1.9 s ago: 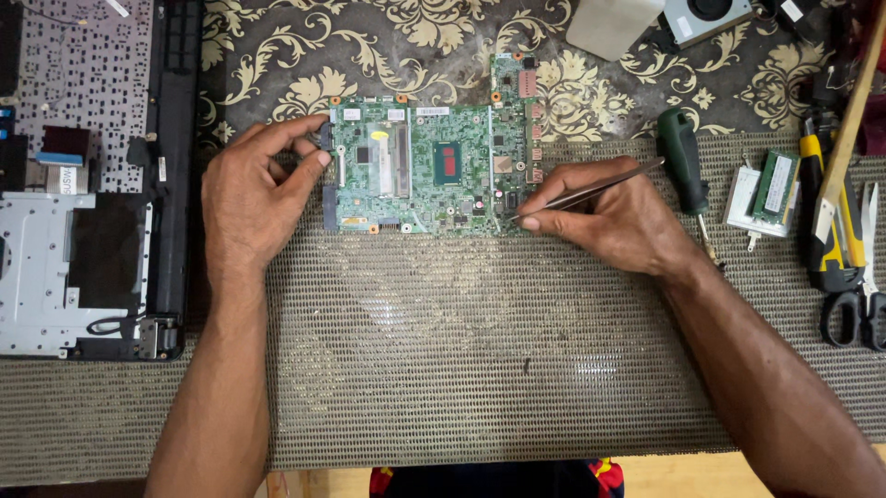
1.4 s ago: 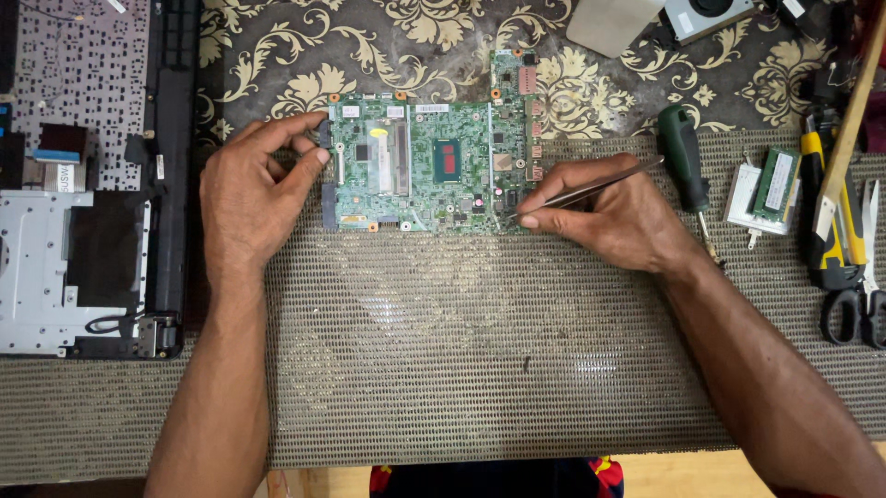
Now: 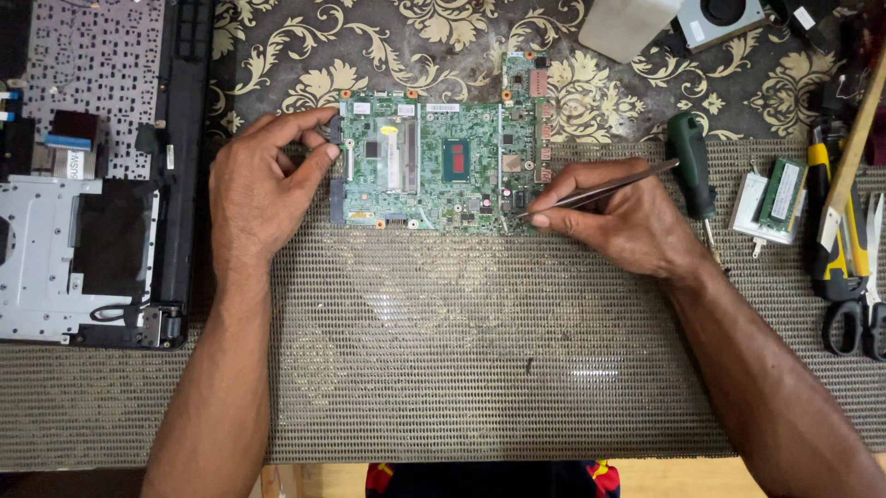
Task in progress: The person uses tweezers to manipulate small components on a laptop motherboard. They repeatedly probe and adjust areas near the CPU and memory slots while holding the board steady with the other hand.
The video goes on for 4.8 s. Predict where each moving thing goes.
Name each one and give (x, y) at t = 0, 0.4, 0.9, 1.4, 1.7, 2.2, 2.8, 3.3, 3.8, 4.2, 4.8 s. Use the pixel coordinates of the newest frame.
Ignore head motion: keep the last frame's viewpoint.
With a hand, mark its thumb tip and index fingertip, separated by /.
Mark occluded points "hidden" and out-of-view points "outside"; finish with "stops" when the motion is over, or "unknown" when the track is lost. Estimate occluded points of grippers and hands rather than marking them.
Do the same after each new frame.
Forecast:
metal tweezers: (597, 191) (595, 192) (596, 192) (623, 224) (544, 264) (525, 265) (593, 197) (555, 185) (546, 191) stops
right hand: (532, 222)/(531, 208) (530, 224)/(530, 210) (533, 228)/(534, 217) (581, 204)/(592, 196) (507, 266)/(501, 230) (509, 236)/(520, 238) (549, 230)/(577, 196) (519, 221)/(556, 182) (518, 217)/(548, 185) (526, 213)/(541, 184) (520, 217)/(542, 188)

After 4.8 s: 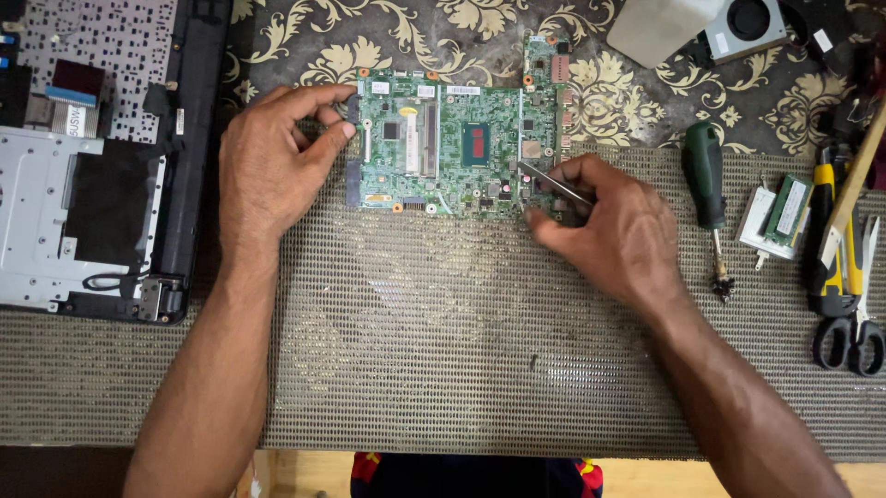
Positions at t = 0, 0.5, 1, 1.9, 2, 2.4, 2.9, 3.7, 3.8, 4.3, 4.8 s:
metal tweezers: (565, 188) (564, 187) (565, 187) (633, 186) (625, 189) stops
right hand: (535, 214)/(559, 187) (536, 208)/(561, 183) (541, 210)/(559, 184) (576, 201)/(571, 195) (564, 209)/(566, 193) stops

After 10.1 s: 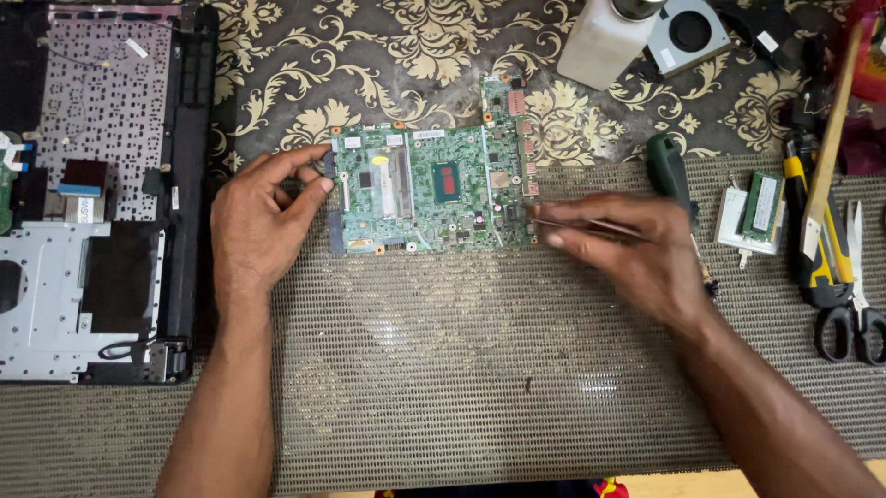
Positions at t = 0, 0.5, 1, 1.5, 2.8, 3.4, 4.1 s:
metal tweezers: (588, 228) (585, 312) (563, 313) (562, 312) (573, 306) (564, 313) (562, 312)
right hand: (539, 243)/(539, 209) (551, 292)/(531, 290) (536, 293)/(519, 292) (538, 292)/(522, 293) (545, 285)/(528, 286) (536, 291)/(520, 292) (536, 290)/(520, 291)

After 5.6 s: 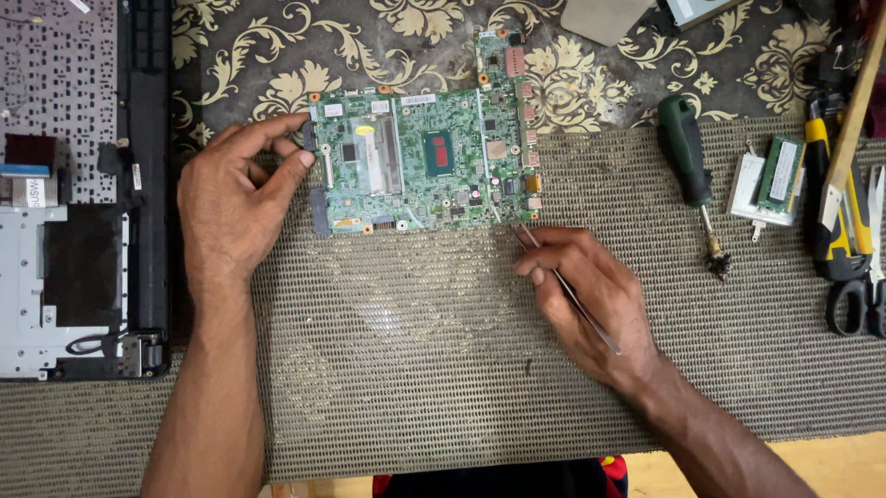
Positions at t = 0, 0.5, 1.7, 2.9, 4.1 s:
metal tweezers: (568, 288) (567, 287) (567, 290) (562, 292) (552, 295)

